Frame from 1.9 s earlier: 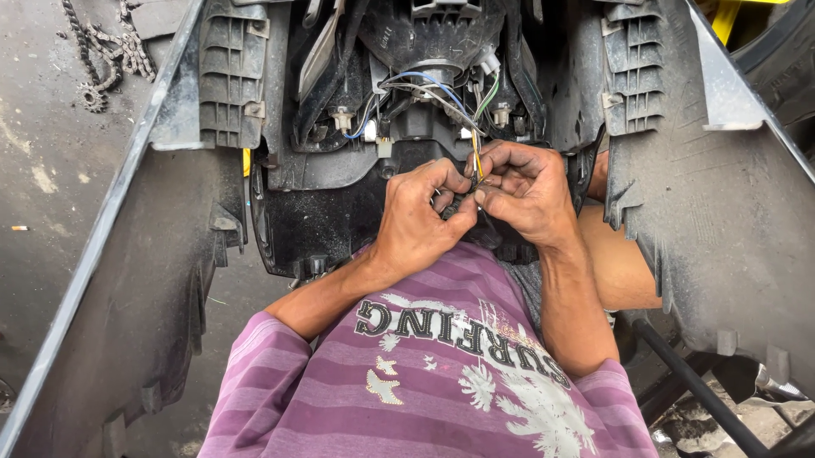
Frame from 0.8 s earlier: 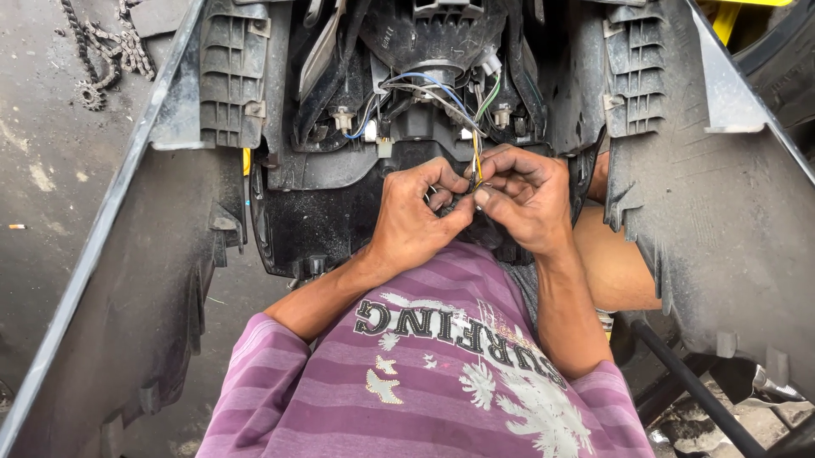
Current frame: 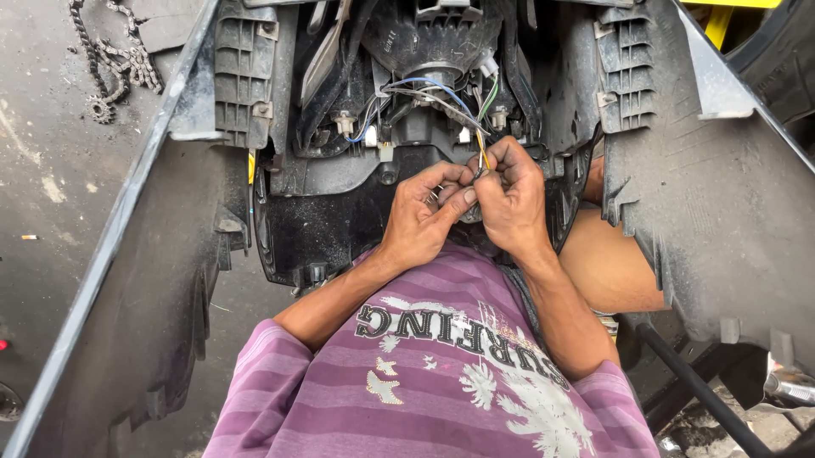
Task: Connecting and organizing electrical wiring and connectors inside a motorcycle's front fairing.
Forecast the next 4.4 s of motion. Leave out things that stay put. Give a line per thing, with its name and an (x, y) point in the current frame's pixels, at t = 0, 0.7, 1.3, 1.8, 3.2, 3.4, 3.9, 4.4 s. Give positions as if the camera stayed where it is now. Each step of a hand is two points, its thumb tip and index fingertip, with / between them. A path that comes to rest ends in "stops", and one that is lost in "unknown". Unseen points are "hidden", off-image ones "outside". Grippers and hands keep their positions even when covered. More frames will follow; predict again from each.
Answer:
yellow and white headlight wires with connector: (483, 170) (475, 159) (474, 158) (478, 153) (471, 164) (478, 168) (479, 181) (482, 178)
left hand: (472, 188)/(470, 184) (465, 184)/(464, 195) (468, 177)/(477, 155) (462, 178)/(470, 175) (464, 183)/(471, 164) (471, 181)/(477, 163) (468, 198)/(454, 218) (472, 189)/(470, 169)
right hand: (484, 175)/(487, 176) (482, 164)/(483, 169) (472, 163)/(493, 161) (487, 155)/(478, 143) (477, 165)/(482, 161) (485, 167)/(486, 146) (489, 187)/(505, 169) (479, 189)/(482, 183)

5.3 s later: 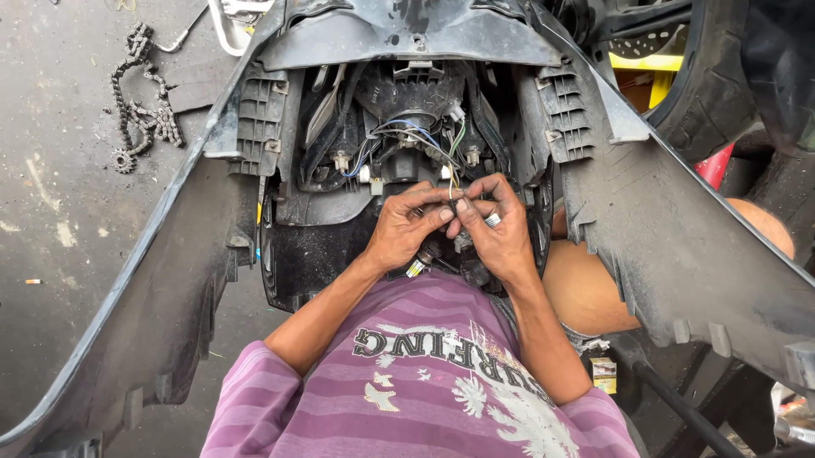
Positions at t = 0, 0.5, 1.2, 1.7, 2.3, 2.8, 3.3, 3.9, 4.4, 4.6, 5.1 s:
left hand: (453, 212)/(458, 194) (444, 213)/(441, 226) (458, 211)/(450, 192) (456, 211)/(455, 190) (436, 210)/(433, 219) (452, 207)/(449, 204) (452, 189)/(442, 183) (447, 203)/(449, 196) (450, 204)/(438, 201) (446, 208)/(436, 220) (454, 199)/(437, 199)
right hand: (461, 202)/(464, 196) (461, 212)/(467, 196) (466, 209)/(466, 204) (457, 194)/(451, 196) (457, 213)/(454, 197) (459, 211)/(459, 199) (458, 199)/(452, 193) (450, 187)/(451, 190) (453, 211)/(454, 202) (451, 213)/(456, 204) (446, 208)/(453, 199)

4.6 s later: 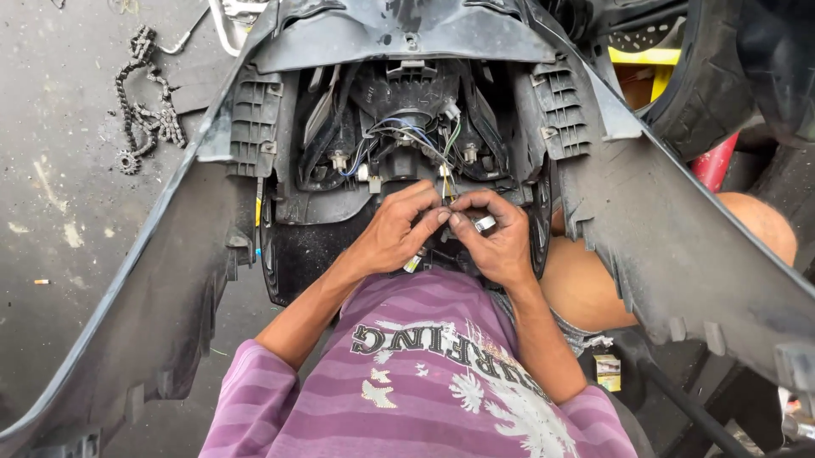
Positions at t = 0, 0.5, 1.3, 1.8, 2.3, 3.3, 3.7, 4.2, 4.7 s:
left hand: (445, 210)/(436, 222) (454, 201)/(437, 202) (445, 208)/(447, 188) (443, 224)/(436, 233) (457, 208)/(445, 204) (434, 216)/(435, 225) (446, 216)/(438, 216) (451, 191)/(444, 187) (450, 188)/(446, 189)

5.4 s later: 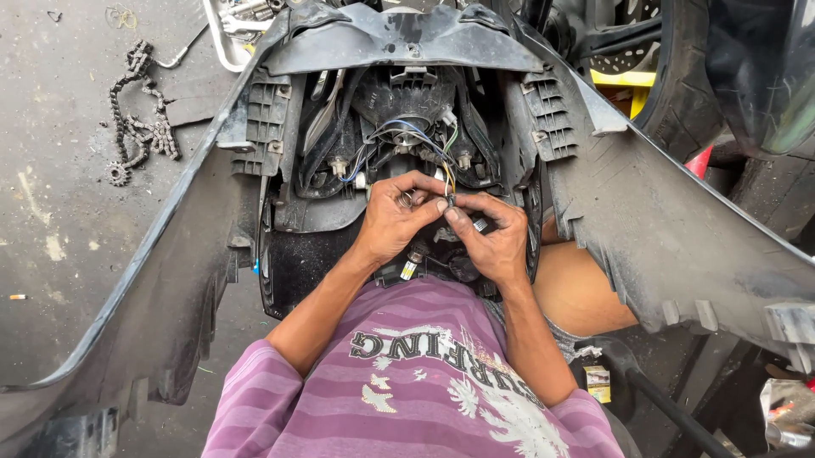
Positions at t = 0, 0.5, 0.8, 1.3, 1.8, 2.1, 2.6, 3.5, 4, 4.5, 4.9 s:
yellow and white headlight wires with connector: (450, 198) (447, 191) (451, 193) (444, 195) (442, 204) (436, 209) (455, 206) (457, 206) (461, 199) (447, 202) (440, 219)
left hand: (447, 202)/(448, 183) (449, 197)/(445, 189) (449, 192)/(450, 190) (442, 203)/(446, 190) (435, 211)/(438, 209) (430, 232)/(427, 242) (472, 237)/(455, 217) (461, 217)/(459, 202) (460, 223)/(456, 192) (444, 209)/(448, 188) (438, 240)/(435, 245)
right hand: (447, 207)/(449, 201) (451, 199)/(452, 194) (462, 197)/(460, 200) (451, 202)/(457, 196) (446, 212)/(446, 202) (440, 216)/(440, 208) (461, 212)/(459, 207) (468, 216)/(465, 213) (475, 185)/(480, 178) (457, 216)/(442, 206) (443, 219)/(444, 199)

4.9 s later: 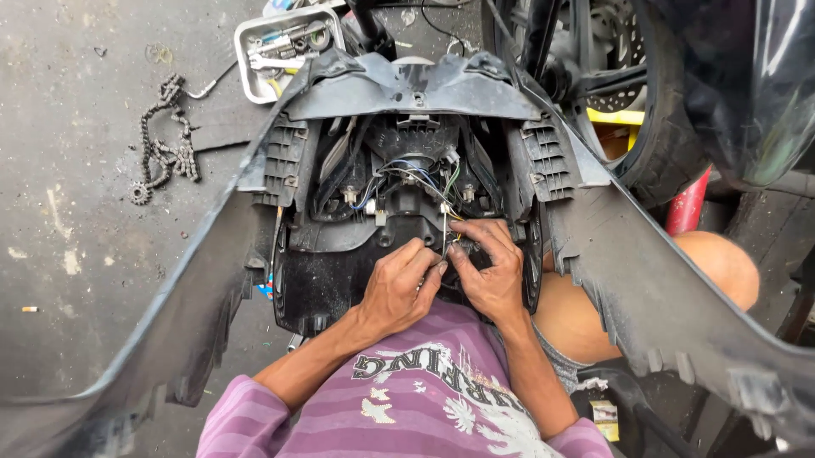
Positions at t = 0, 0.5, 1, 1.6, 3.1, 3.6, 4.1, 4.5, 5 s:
yellow and white headlight wires with connector: (447, 243) (457, 232) (453, 229) (460, 229) (453, 236) (459, 233) (454, 226) (450, 232) (446, 240)
left hand: (444, 264)/(441, 268) (452, 240)/(451, 232) (452, 236)/(450, 218) (463, 244)/(463, 223) (448, 244)/(449, 246) (461, 241)/(452, 236) (450, 225)/(450, 219) (444, 229)/(453, 221) (439, 246)/(439, 253)
right hand: (449, 243)/(451, 224) (459, 241)/(458, 232) (457, 241)/(451, 235) (471, 228)/(468, 230) (458, 245)/(455, 234) (462, 245)/(462, 240) (461, 232)/(458, 228) (457, 231)/(460, 226) (449, 247)/(449, 240)

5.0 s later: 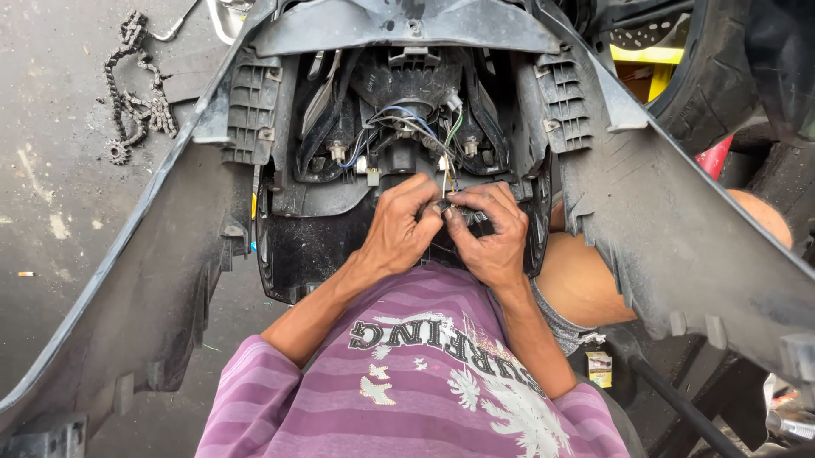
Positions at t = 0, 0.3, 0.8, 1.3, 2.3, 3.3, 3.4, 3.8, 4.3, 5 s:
yellow and white headlight wires with connector: (446, 198) (439, 206) (459, 191) (452, 191) (440, 201) (451, 191) (452, 190) (443, 197) (444, 205) (424, 221)
left hand: (438, 204)/(439, 212) (431, 225)/(432, 231) (458, 204)/(453, 174) (454, 201)/(448, 182) (432, 208)/(431, 218) (453, 193)/(454, 185) (452, 194)/(453, 187) (442, 201)/(451, 187) (440, 205)/(442, 214) (408, 239)/(407, 255)
right hand: (449, 206)/(450, 198) (446, 208)/(445, 197) (472, 197)/(467, 193) (460, 197)/(457, 192) (442, 208)/(443, 202) (464, 198)/(457, 197) (464, 192)/(455, 193) (447, 200)/(454, 200) (447, 213)/(456, 200) (425, 226)/(433, 220)

